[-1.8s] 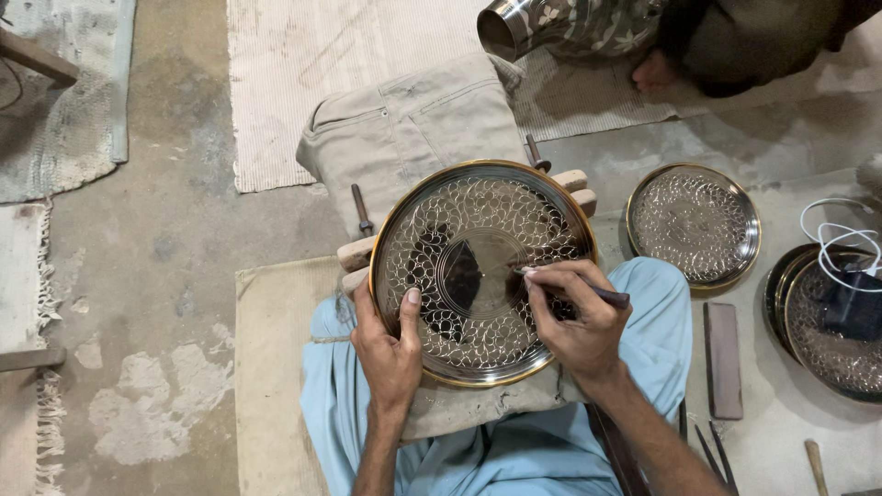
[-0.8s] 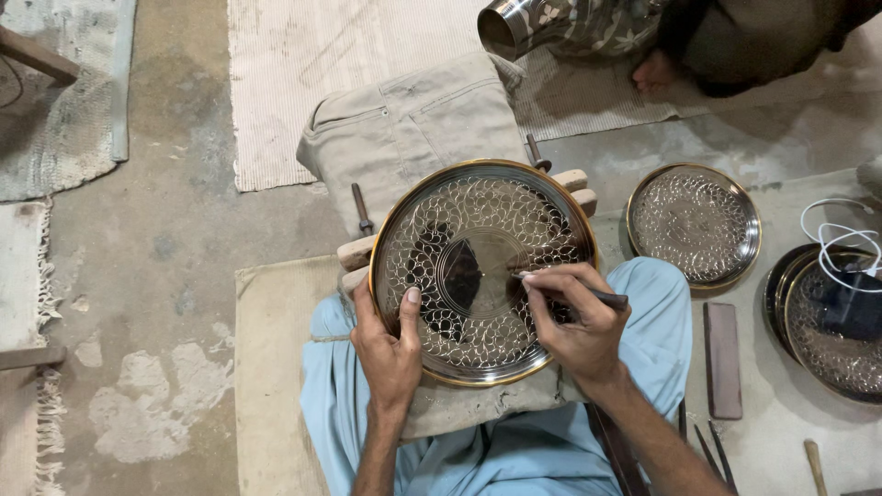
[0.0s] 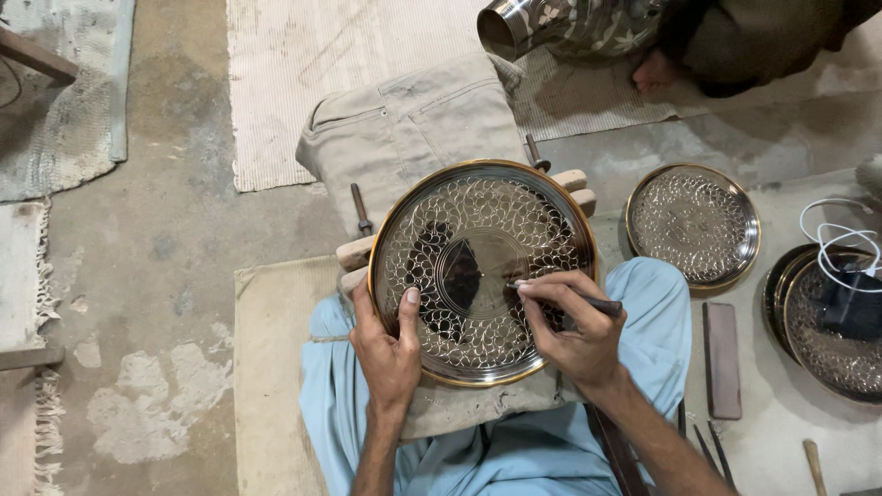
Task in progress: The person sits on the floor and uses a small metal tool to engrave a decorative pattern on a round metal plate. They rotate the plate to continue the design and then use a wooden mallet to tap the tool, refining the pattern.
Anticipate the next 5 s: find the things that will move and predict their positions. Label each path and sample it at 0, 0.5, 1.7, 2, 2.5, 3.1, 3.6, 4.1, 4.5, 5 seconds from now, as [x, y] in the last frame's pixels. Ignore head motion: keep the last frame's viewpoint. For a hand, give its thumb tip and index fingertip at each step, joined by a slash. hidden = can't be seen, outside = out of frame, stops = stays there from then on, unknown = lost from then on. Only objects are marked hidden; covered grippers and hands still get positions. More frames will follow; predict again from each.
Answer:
dark-handled metal engraving tool: [568, 296] [569, 297] [558, 311] [557, 311] [570, 266] [500, 264] stops
right hand: [526, 296]/[525, 285] [524, 294]/[527, 285] [520, 316]/[515, 306] [520, 323]/[516, 311] [533, 286]/[526, 274] [470, 281]/[461, 269] [467, 282]/[461, 271] [466, 280]/[460, 269] [467, 284]/[461, 276] [469, 288]/[461, 279]

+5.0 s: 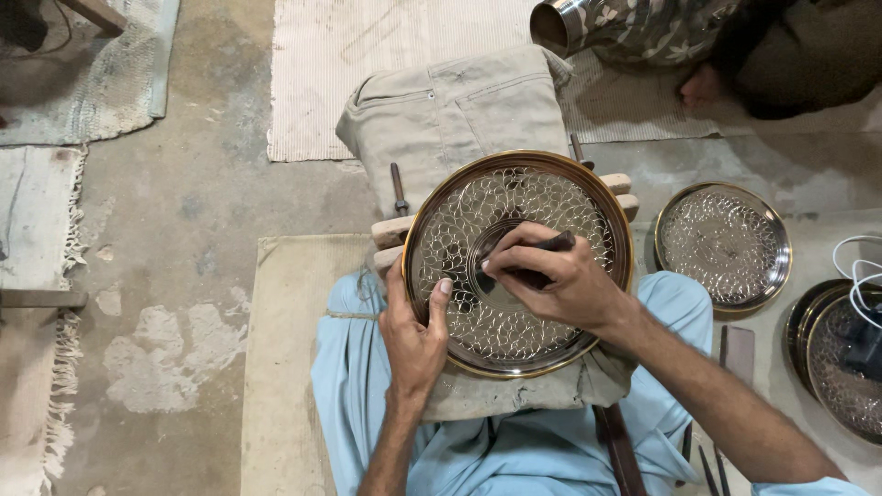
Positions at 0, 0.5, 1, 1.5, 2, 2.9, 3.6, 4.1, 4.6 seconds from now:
dark-handled metal engraving tool: [529, 254] [528, 256] [531, 255] [532, 259] [533, 263] [527, 261] [528, 265] [536, 272] [544, 276]
right hand: [497, 279]/[491, 269] [504, 289]/[494, 280] [505, 289]/[496, 278] [511, 295]/[501, 284] [508, 290]/[493, 278] [491, 275]/[484, 265] [501, 289]/[492, 278] [512, 298]/[502, 285] [519, 303]/[512, 290]

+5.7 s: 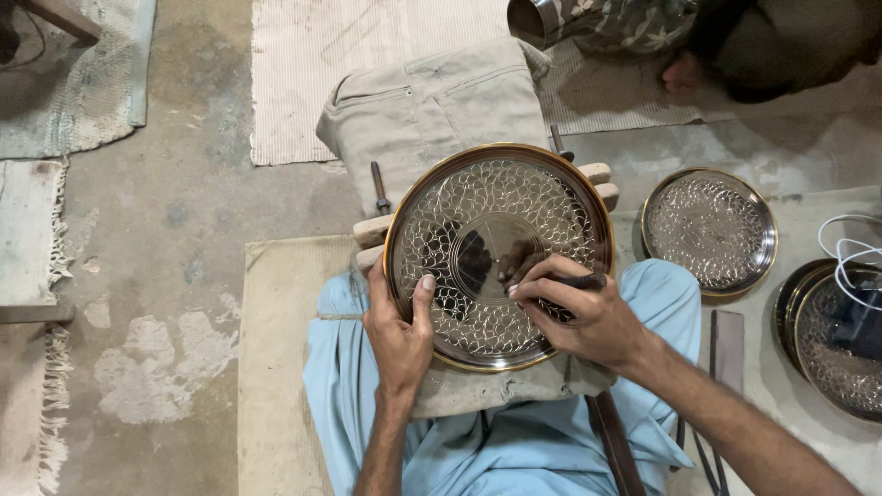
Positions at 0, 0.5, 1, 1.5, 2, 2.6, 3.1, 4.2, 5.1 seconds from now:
dark-handled metal engraving tool: [554, 285] [565, 272] [600, 254] [576, 226] [541, 241] [540, 242] [540, 241] [538, 246] [537, 249]
left hand: [424, 277]/[398, 247] [424, 279]/[395, 249] [423, 269]/[406, 265] [429, 277]/[402, 252] stops
right hand: [521, 310]/[515, 299] [529, 289]/[525, 285] [564, 259]/[566, 247] [538, 231]/[534, 221] [508, 246]/[510, 235] [505, 244]/[509, 232] [504, 243]/[508, 232] [505, 247]/[507, 237] [504, 251]/[506, 239]

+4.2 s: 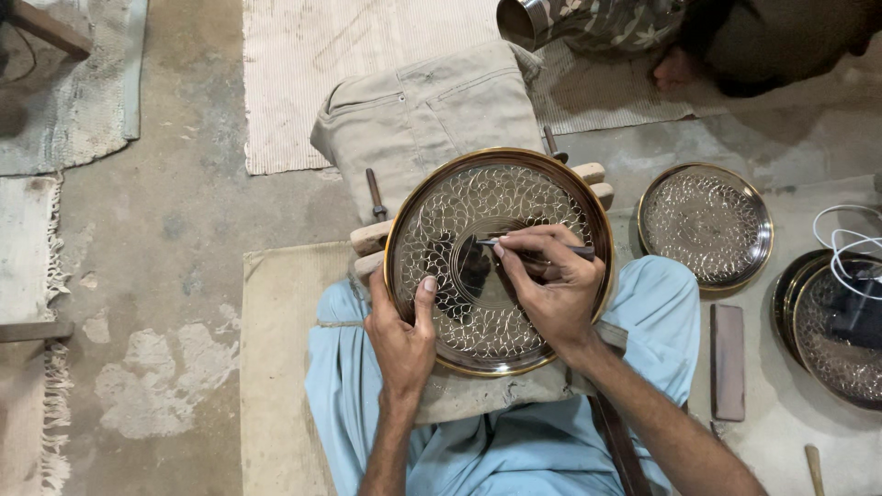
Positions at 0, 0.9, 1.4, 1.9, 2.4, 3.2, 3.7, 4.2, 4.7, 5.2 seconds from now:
dark-handled metal engraving tool: [536, 247] [535, 250] [531, 257] [531, 254] [526, 260] [524, 265] [524, 265] [519, 268] [522, 267] [521, 246]
left hand: [427, 280]/[398, 255] [426, 278]/[400, 254] [426, 281]/[400, 257] [426, 279]/[399, 254] [424, 280]/[402, 257] [425, 280]/[402, 258] [426, 280]/[401, 256] [427, 280]/[400, 255] [427, 281]/[401, 256] [410, 261]/[376, 225]
right hand: [503, 248]/[505, 239] [502, 252]/[504, 241] [497, 262]/[497, 249] [498, 258]/[499, 246] [493, 267]/[492, 255] [491, 274]/[489, 261] [491, 273]/[490, 260] [489, 279]/[487, 269] [488, 280]/[486, 268] [494, 269]/[486, 256]

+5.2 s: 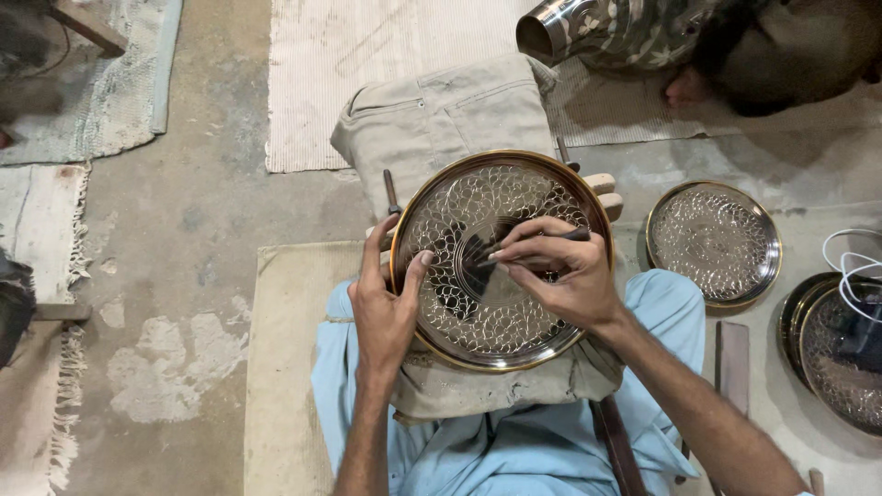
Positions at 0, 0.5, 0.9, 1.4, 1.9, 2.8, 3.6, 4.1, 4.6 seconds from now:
dark-handled metal engraving tool: [535, 247] [522, 242] [523, 240] [522, 241] [521, 239] [520, 236] [522, 238] [524, 239] [529, 245]
left hand: [425, 256]/[394, 220] [439, 279]/[403, 242] stops
right hand: [507, 268]/[499, 255] [493, 259]/[489, 248] [494, 257]/[490, 248] [493, 263]/[489, 254] [495, 265]/[489, 255] [497, 267]/[490, 257] [505, 273]/[496, 264] [504, 272]/[499, 265] [512, 278]/[505, 272]

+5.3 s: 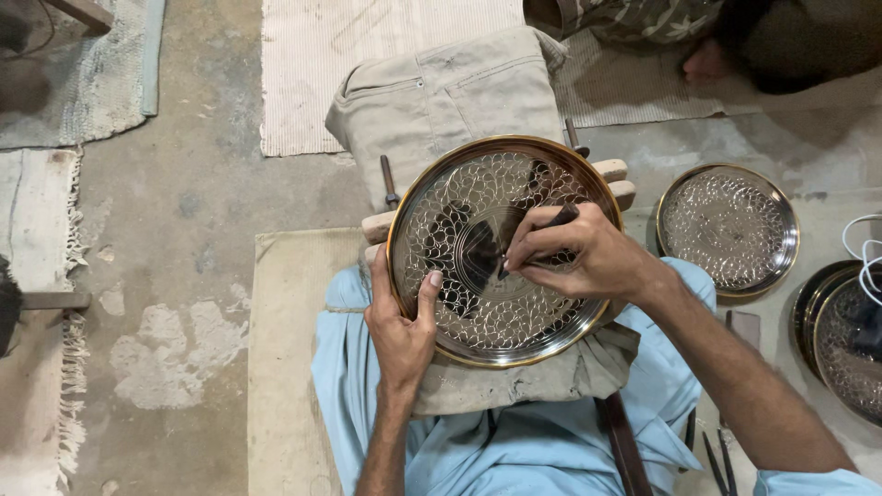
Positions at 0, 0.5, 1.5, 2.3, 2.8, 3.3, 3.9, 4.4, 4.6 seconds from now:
dark-handled metal engraving tool: [537, 242] [540, 242] [555, 194] [546, 193] [546, 193] [547, 195] [554, 198] [558, 200] [562, 200]
right hand: [520, 275]/[511, 269] [521, 277]/[513, 267] [522, 228]/[513, 221] [514, 227]/[507, 219] [513, 232]/[507, 221] [519, 236]/[513, 227] [527, 239]/[520, 228] stops

